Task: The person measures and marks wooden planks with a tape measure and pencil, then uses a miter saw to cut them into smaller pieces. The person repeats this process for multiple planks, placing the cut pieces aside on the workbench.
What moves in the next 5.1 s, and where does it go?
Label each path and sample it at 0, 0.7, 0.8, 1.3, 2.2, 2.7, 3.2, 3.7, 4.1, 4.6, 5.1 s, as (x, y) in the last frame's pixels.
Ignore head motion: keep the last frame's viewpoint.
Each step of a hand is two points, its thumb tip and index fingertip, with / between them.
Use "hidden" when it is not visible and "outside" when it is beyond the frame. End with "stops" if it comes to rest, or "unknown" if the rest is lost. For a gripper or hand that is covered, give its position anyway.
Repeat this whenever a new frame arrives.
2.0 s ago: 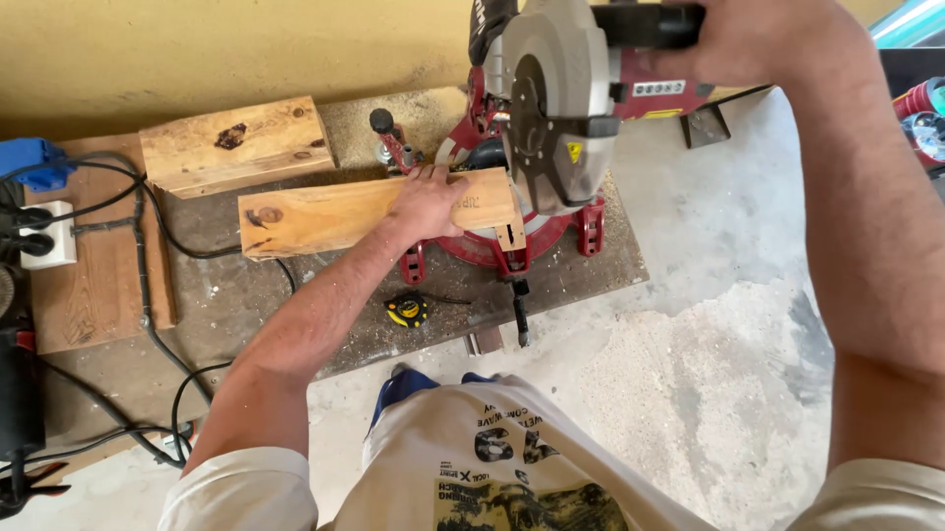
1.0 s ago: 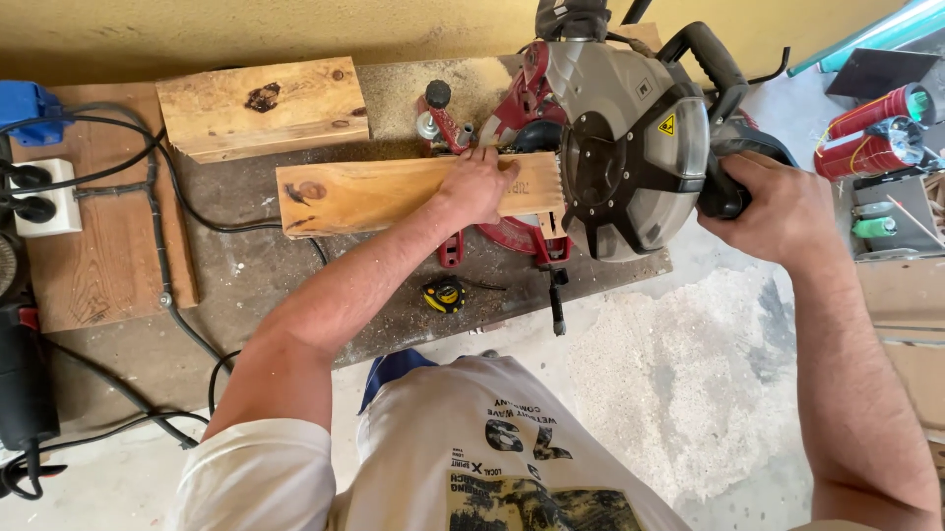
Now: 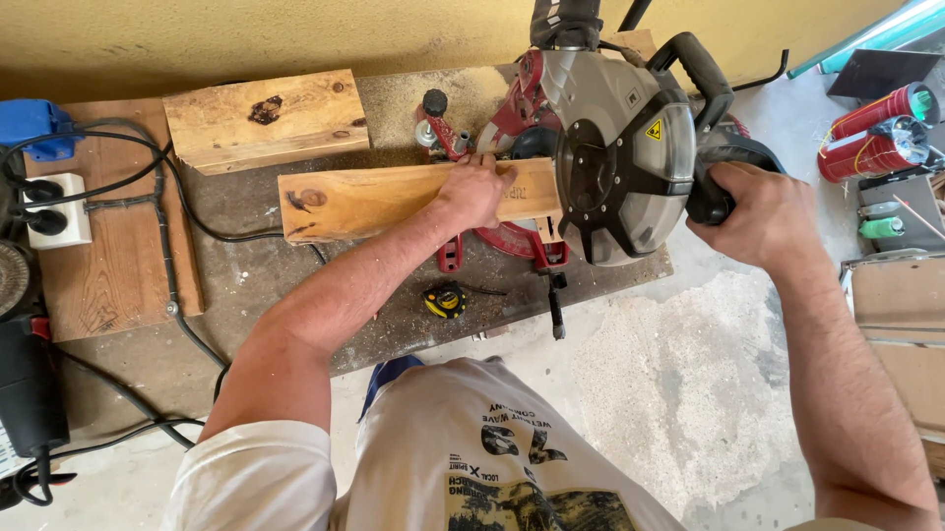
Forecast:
red and grey miter saw: (628, 155) (622, 162) (621, 162) (617, 163) (606, 172) (652, 114) (667, 87) stops
long pine plank: (418, 199) (417, 199) (417, 198) (418, 196) (417, 195) (421, 195) (438, 211) (514, 271) (521, 265) (553, 228) (548, 217)
left hand: (493, 229)/(515, 171) (493, 230)/(514, 172) (493, 230)/(513, 171) (493, 226)/(511, 175) (496, 226)/(512, 177) (497, 228)/(522, 166) (491, 246)/(524, 185) (505, 340)/(483, 240) (484, 319)/(392, 264) (438, 267)/(425, 241) (415, 257)/(412, 238)
right hand: (695, 214)/(725, 205) (681, 227)/(696, 200) (676, 227)/(698, 210) (665, 240)/(686, 224) (647, 259)/(660, 242) (753, 122)/(795, 81) (772, 152)/(845, 110) (554, 368)/(556, 286) (572, 326)/(596, 261) (572, 268)/(562, 215) (544, 261)/(542, 243)

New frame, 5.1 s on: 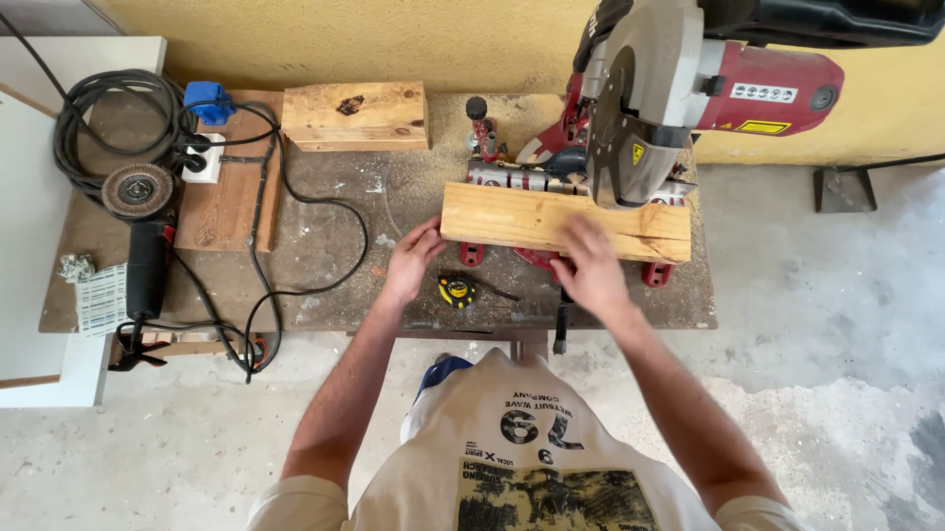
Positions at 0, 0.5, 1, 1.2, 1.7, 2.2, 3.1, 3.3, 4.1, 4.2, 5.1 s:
yellow and black tape measure: (458, 291) (456, 289) (455, 298) (465, 302) (602, 261) (708, 238) (713, 243) stops
red pencil: (396, 271) (396, 271) (396, 271) (396, 271) (396, 271) (444, 266) (563, 256) (598, 234) (583, 218) (593, 220) (601, 224)
left hand: (432, 233)/(436, 218) (425, 268)/(429, 265) (444, 286)/(443, 275) (455, 287)/(453, 280) (424, 217)/(421, 218) (435, 202)/(427, 210) (554, 258)/(558, 253) (592, 239)/(595, 234) (577, 228)/(581, 222) (583, 226)/(586, 219) (597, 228)/(597, 224)
right hand: (548, 259)/(548, 241) (465, 310)/(468, 282) (448, 311)/(445, 273) (444, 305)/(450, 270) (585, 265)/(583, 239) (696, 245)/(690, 227) (705, 249)/(696, 235) stops

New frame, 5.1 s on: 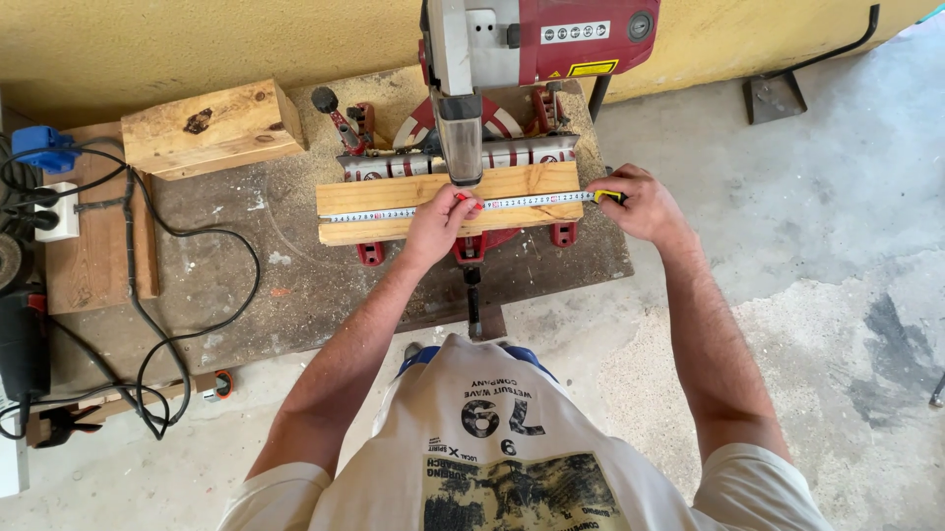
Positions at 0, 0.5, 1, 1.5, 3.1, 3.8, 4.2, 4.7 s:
red and grey miter saw: (484, 52) (484, 52) (484, 52) (484, 52) (484, 52) (455, 71) (464, 127) (466, 134)
long pine plank: (449, 202) (449, 202) (449, 202) (449, 202) (441, 206) (424, 187) (393, 189) (393, 188)
yellow and black tape measure: (608, 196) (609, 197) (609, 196) (608, 196) (265, 304) hidden hidden hidden
red pencil: (468, 201) (470, 201) (469, 202) (468, 202) (231, 312) hidden hidden hidden
left hand: (474, 203)/(474, 199) (475, 203)/(475, 201) (477, 204)/(476, 202) (473, 201)/(473, 200) (441, 252)/(434, 178) (421, 220)/(408, 147) (420, 218)/(406, 158) (422, 219)/(407, 159)

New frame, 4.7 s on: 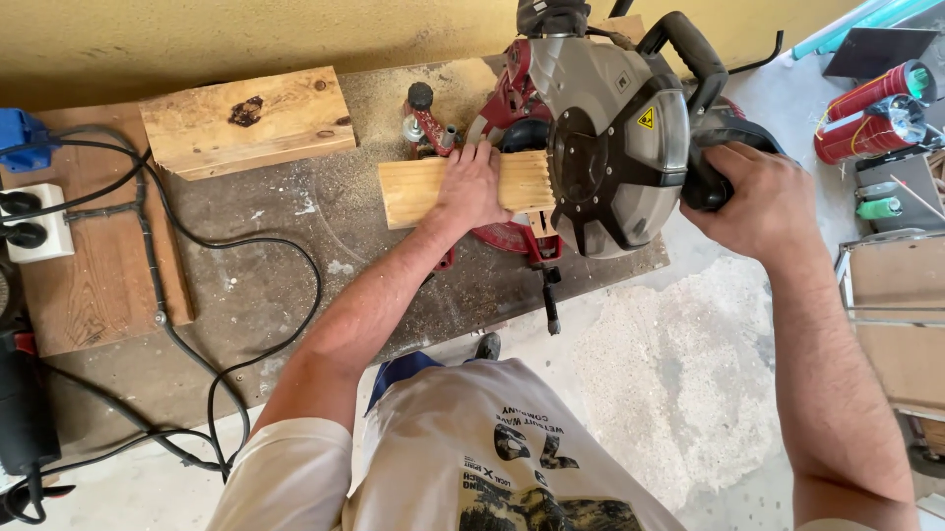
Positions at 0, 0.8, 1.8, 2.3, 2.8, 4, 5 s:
right hand: (687, 196)/(710, 176) (686, 191)/(705, 173) (703, 171)/(723, 158) (684, 188)/(707, 179) (682, 191)/(706, 181) (689, 186)/(713, 175) (683, 191)/(701, 175)

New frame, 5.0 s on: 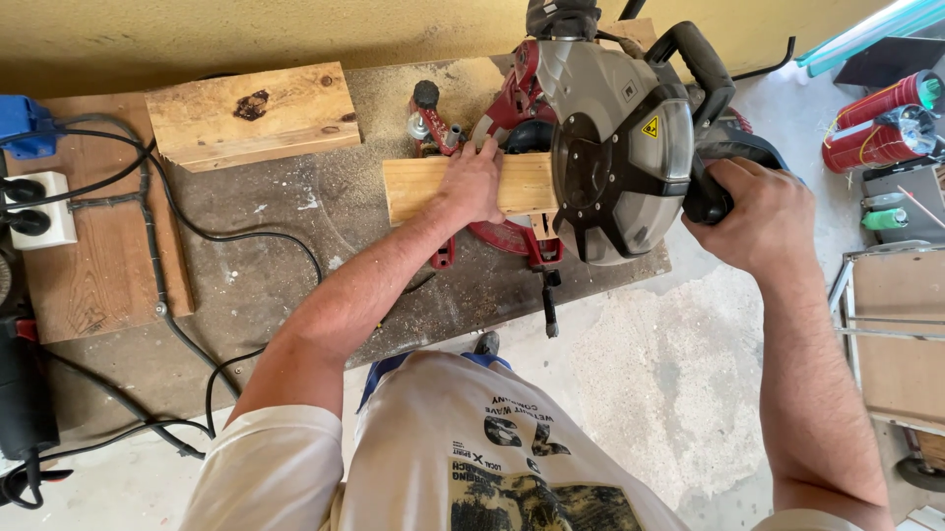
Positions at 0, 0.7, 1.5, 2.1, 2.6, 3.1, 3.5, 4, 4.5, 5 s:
red and grey miter saw: (623, 150) (626, 150) (621, 156) (612, 162) (608, 168) (605, 170) (622, 149) (666, 101) (704, 81) (704, 81)
short cracked wood offcut: hidden hidden hidden hidden hidden hidden hidden (678, 208) (622, 194) (607, 206)
right hand: (692, 202)/(711, 186) (696, 197)/(716, 181) (682, 218)/(695, 186) (659, 234)/(684, 218) (663, 244)/(674, 227) (643, 262)/(656, 239) (694, 204)/(709, 177) (767, 110)/(859, 39) (618, 240)/(649, 167) (624, 249)/(632, 184)

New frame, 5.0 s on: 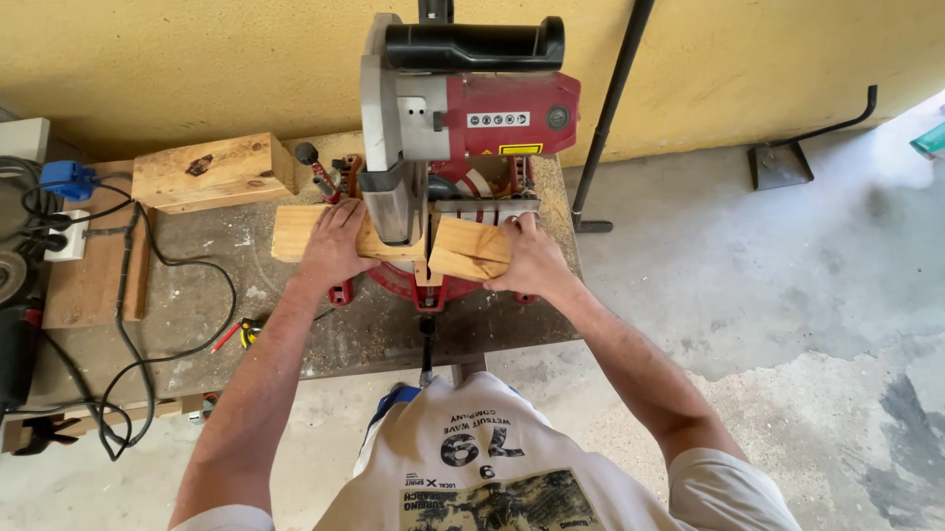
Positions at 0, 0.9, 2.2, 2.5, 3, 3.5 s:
long pine plank: (347, 236) (357, 252) (179, 161) stops
short cracked wood offcut: (472, 249) hidden hidden hidden (557, 102) (554, 97)
left hand: (380, 268)/(365, 205) (374, 268)/(376, 222) (311, 290)/(296, 305) (448, 365)/(452, 354) (517, 182)/(495, 179) (520, 113)/(497, 97)
right hand: (486, 293)/(507, 230) (563, 121)/(548, 88) (437, 408)/(438, 416) (521, 419)/(519, 436) (652, 284)/(643, 291) (586, 93)/(583, 119)

